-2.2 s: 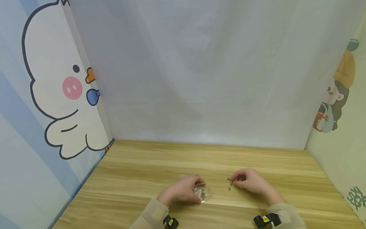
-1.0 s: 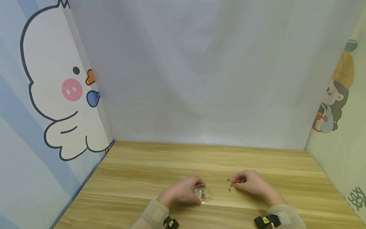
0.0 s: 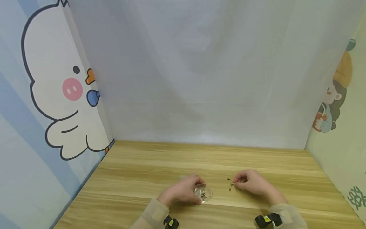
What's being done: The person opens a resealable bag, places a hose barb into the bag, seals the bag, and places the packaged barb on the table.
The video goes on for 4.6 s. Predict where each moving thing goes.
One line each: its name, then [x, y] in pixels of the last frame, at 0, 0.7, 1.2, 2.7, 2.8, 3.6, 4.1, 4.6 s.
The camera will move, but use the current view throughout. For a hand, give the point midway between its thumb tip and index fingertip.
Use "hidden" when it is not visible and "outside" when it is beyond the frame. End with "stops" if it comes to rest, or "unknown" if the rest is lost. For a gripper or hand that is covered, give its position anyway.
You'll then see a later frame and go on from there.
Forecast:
small metal hose barb: [234, 183] [234, 182] [228, 181] [207, 188] [207, 188] hidden hidden hidden
right hand: [228, 180] [228, 179] [223, 178] [205, 186] [205, 186] [206, 186] [208, 184] [214, 180]

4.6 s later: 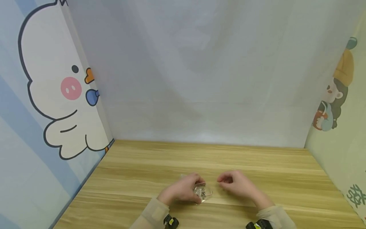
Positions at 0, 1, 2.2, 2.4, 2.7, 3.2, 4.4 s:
small metal hose barb: [231, 184] [231, 184] [231, 184] [231, 184] [231, 184] [231, 184] [223, 183]
right hand: [214, 180] [224, 175] [225, 181] [225, 180] [225, 180] [226, 180] [219, 179]

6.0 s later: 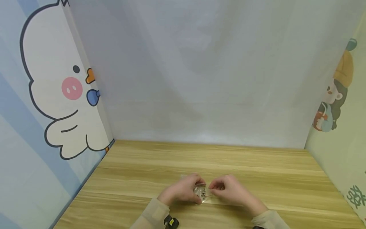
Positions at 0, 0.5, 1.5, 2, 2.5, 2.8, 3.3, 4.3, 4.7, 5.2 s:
right hand: [206, 187] [207, 186] [216, 180] [222, 181] [224, 184] [224, 184] [225, 185] [224, 185] [224, 185] [221, 186]

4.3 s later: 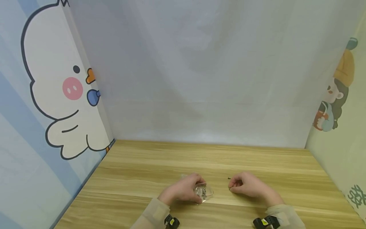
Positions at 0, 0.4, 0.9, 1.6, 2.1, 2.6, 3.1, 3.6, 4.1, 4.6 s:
small metal hose barb: [230, 189] [230, 189] [226, 191] [221, 192] [218, 192] [215, 191] [212, 191] [210, 188] hidden hidden
right hand: [225, 185] [224, 185] [221, 186] [218, 187] [215, 187] [211, 187] [209, 187] [207, 185] stops

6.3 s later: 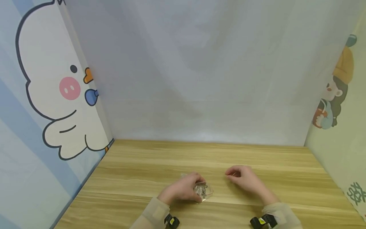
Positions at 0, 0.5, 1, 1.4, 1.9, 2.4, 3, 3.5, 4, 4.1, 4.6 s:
small metal hose barb: hidden [228, 177] [228, 177] [228, 178] [228, 180] [218, 185] [209, 189] [207, 188] hidden hidden hidden
right hand: [221, 173] [225, 173] [223, 174] [223, 175] [223, 177] [214, 181] [206, 186] [205, 185] [206, 190] [206, 191] [202, 192]

